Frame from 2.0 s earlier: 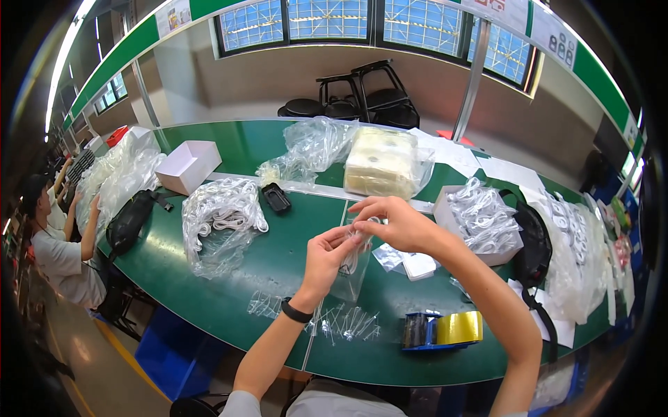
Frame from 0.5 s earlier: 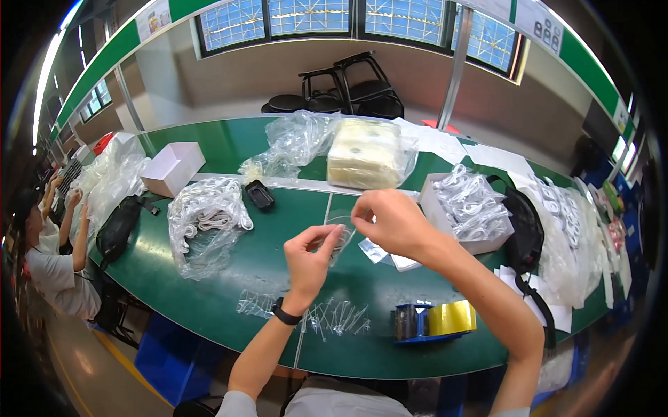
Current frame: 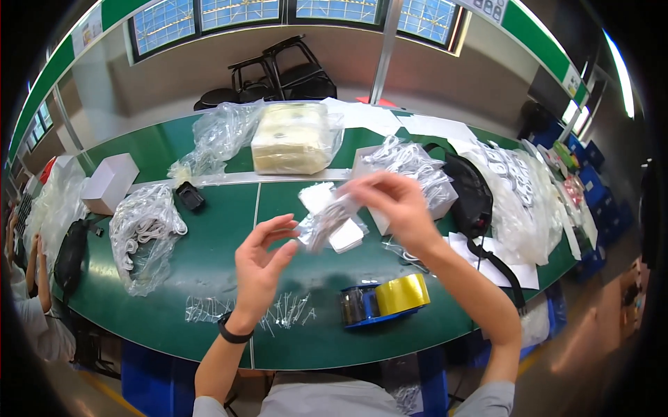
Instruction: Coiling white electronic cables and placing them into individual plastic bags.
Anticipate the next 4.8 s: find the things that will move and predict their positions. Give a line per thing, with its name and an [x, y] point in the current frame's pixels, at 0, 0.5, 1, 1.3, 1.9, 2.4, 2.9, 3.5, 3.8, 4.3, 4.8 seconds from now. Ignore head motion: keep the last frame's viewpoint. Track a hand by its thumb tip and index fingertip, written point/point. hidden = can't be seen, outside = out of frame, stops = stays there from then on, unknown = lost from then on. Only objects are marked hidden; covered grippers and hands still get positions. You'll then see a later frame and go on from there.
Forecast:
coiled white cable in clear bag: [328, 219] [415, 247] hidden hidden hidden hidden hidden hidden hidden hidden hidden
coiled white cable: hidden hidden hidden hidden hidden hidden [162, 228] [139, 238] [170, 238] [227, 227] [253, 229]
left hand: [288, 237]/[291, 223] [284, 240]/[295, 240] [147, 253]/[147, 244] [158, 250]/[156, 233] [159, 247]/[156, 235] [156, 247]/[156, 234] [159, 236]/[155, 224] [144, 257]/[136, 233] [168, 254]/[175, 246] [230, 208]/[250, 222] [262, 216]/[266, 230]
right hand: [359, 194]/[354, 195] [425, 234]/[428, 228] [414, 231]/[416, 227] [341, 234]/[343, 228] [335, 232]/[339, 226] [334, 224]/[340, 223] [345, 219]/[351, 222] [346, 205]/[357, 209] [324, 217]/[325, 221] [270, 241]/[252, 227] [284, 250]/[261, 241]

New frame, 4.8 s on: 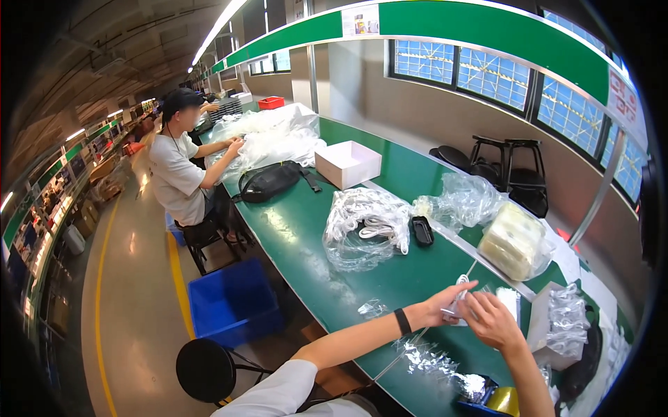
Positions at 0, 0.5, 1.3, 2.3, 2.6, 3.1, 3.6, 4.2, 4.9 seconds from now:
coiled white cable: [460, 290] [445, 279] [442, 284] [445, 278] [448, 278] [450, 276] [476, 257] [484, 248] [475, 251]
small clear plastic bag: [458, 309] [464, 297] [459, 301] [448, 292] [445, 290] [440, 279] [437, 266] [446, 265] [442, 272]
left hand: [472, 286]/[469, 297] [467, 287]/[471, 286] [464, 293]/[463, 290] [453, 283]/[455, 281] [450, 283]/[452, 278] [441, 278]/[444, 270] [438, 262]/[437, 263] [446, 267]/[445, 263] [445, 268]/[445, 263]
right hand: [472, 320]/[465, 303] [486, 310]/[489, 284] [512, 321]/[521, 324] [452, 277]/[460, 266] [446, 282]/[459, 272] [452, 278]/[456, 279] [485, 259]/[488, 262] [498, 243]/[492, 247] [489, 239]/[483, 247]

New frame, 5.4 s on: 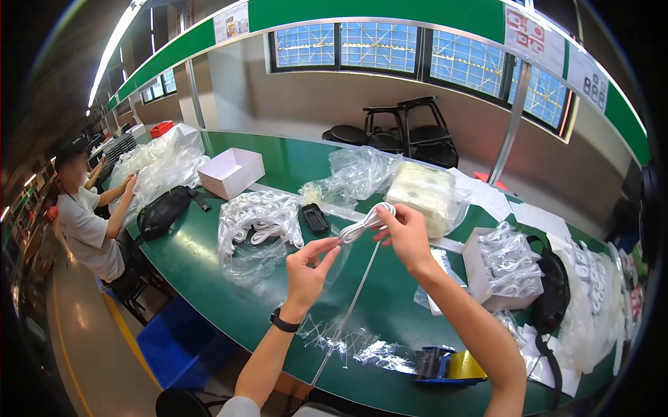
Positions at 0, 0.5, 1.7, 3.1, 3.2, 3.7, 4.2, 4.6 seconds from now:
coiled white cable: [366, 223] [364, 231] [382, 241] [366, 235] [366, 239] [357, 246] [361, 265] [359, 270]
small clear plastic bag: [333, 257] [337, 260] [360, 273] [343, 254] [346, 249] [349, 258] [360, 271] [358, 272]
left hand: [337, 250]/[336, 239] [343, 255]/[339, 236] [349, 263]/[351, 264] [340, 253]/[338, 241] [343, 254]/[340, 241] [351, 260]/[351, 248] [356, 265]/[368, 262] [359, 265]/[367, 261]
right hand: [381, 206]/[375, 216] [376, 208]/[372, 224] [390, 217]/[388, 230] [377, 222]/[377, 236] [375, 225]/[376, 238] [361, 236]/[366, 246] [366, 243]/[367, 249] [361, 247]/[371, 252]

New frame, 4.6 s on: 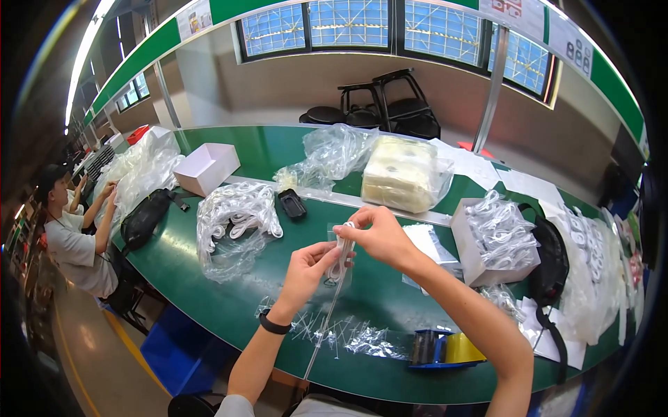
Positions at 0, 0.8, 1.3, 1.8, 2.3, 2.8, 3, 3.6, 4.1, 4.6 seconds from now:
coiled white cable: [339, 255] [334, 266] [326, 274] [467, 232] [493, 303] hidden hidden hidden hidden hidden
small clear plastic bag: [338, 257] [335, 267] [327, 276] [466, 235] [493, 303] hidden hidden hidden hidden hidden
left hand: [337, 251]/[346, 245] [326, 244]/[335, 243] [324, 252]/[335, 247] [338, 258]/[347, 251] [337, 259]/[347, 256] [325, 255]/[334, 254] [328, 259]/[335, 257] [341, 271]/[346, 267] [346, 278]/[352, 272] [348, 281]/[354, 273]
right hand: [338, 231]/[350, 236] [330, 245]/[336, 232] [332, 266]/[330, 261] [481, 211]/[471, 216] [504, 285]/[508, 283] [438, 264]/[448, 254] [439, 255]/[444, 249] [432, 240]/[433, 244] [428, 251]/[423, 246] [428, 269]/[424, 248]

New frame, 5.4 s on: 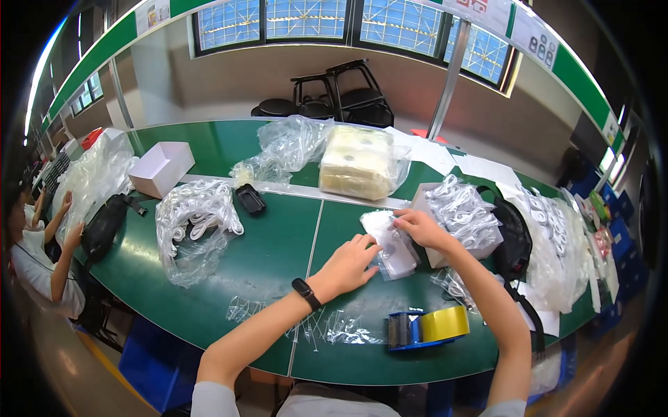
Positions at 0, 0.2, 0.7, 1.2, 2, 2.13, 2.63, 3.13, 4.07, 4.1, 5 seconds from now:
coiled white cable: hidden hidden hidden hidden hidden hidden [206, 227] [232, 202] [245, 207] [246, 206] [241, 204]
small clear plastic bag: [395, 248] [394, 250] [400, 242] [412, 167] [247, 250] [225, 247] [233, 249] [241, 251] [245, 251] [244, 251] [245, 241]
left hand: [377, 267]/[379, 248] [379, 253]/[378, 235] [391, 266]/[394, 248] [398, 273]/[395, 260] [254, 236]/[268, 233] [241, 238]/[250, 235] [240, 240]/[246, 239] [244, 235]/[247, 234] [247, 242]/[247, 230] [246, 241]/[246, 228] [231, 235]/[244, 221]
right hand: [395, 220]/[394, 228] [395, 221]/[392, 230] [396, 213]/[396, 216] [423, 161]/[425, 167] [263, 269]/[259, 256] [231, 252]/[228, 242] [215, 230]/[215, 230] [232, 203]/[235, 192] [241, 194]/[255, 204] [242, 192]/[255, 203] [237, 197]/[255, 200]

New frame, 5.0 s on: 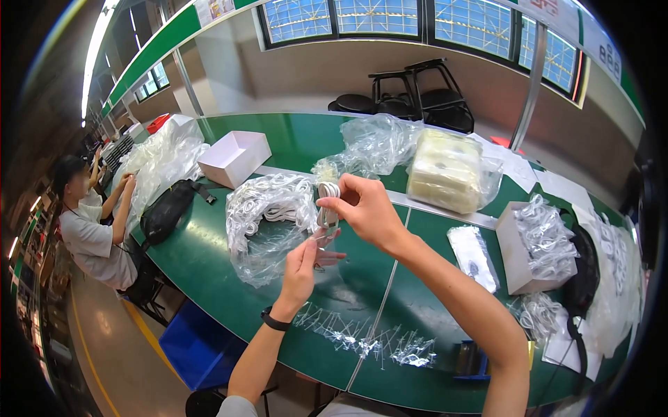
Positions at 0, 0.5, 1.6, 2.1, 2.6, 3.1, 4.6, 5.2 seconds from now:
coiled white cable: [328, 208] [322, 214] [322, 250] [324, 255] [345, 255] [367, 265] hidden hidden
small clear plastic bag: [327, 247] [325, 245] [321, 259] [324, 257] [345, 257] [367, 265] hidden hidden
small clear plastic bag: hidden hidden hidden hidden hidden hidden [486, 254] [375, 222]
left hand: [312, 240]/[326, 225] [311, 239]/[320, 223] [326, 250]/[319, 222] [327, 251]/[315, 222] [338, 261]/[335, 242] [348, 254]/[364, 248] [322, 253]/[327, 247] [352, 233]/[388, 238]
right hand: [324, 201]/[344, 206] [320, 209]/[344, 211] [324, 235]/[335, 245] [334, 231]/[340, 233] [337, 231]/[340, 231] [361, 266]/[368, 243] [493, 238]/[479, 250] [366, 280]/[357, 248]

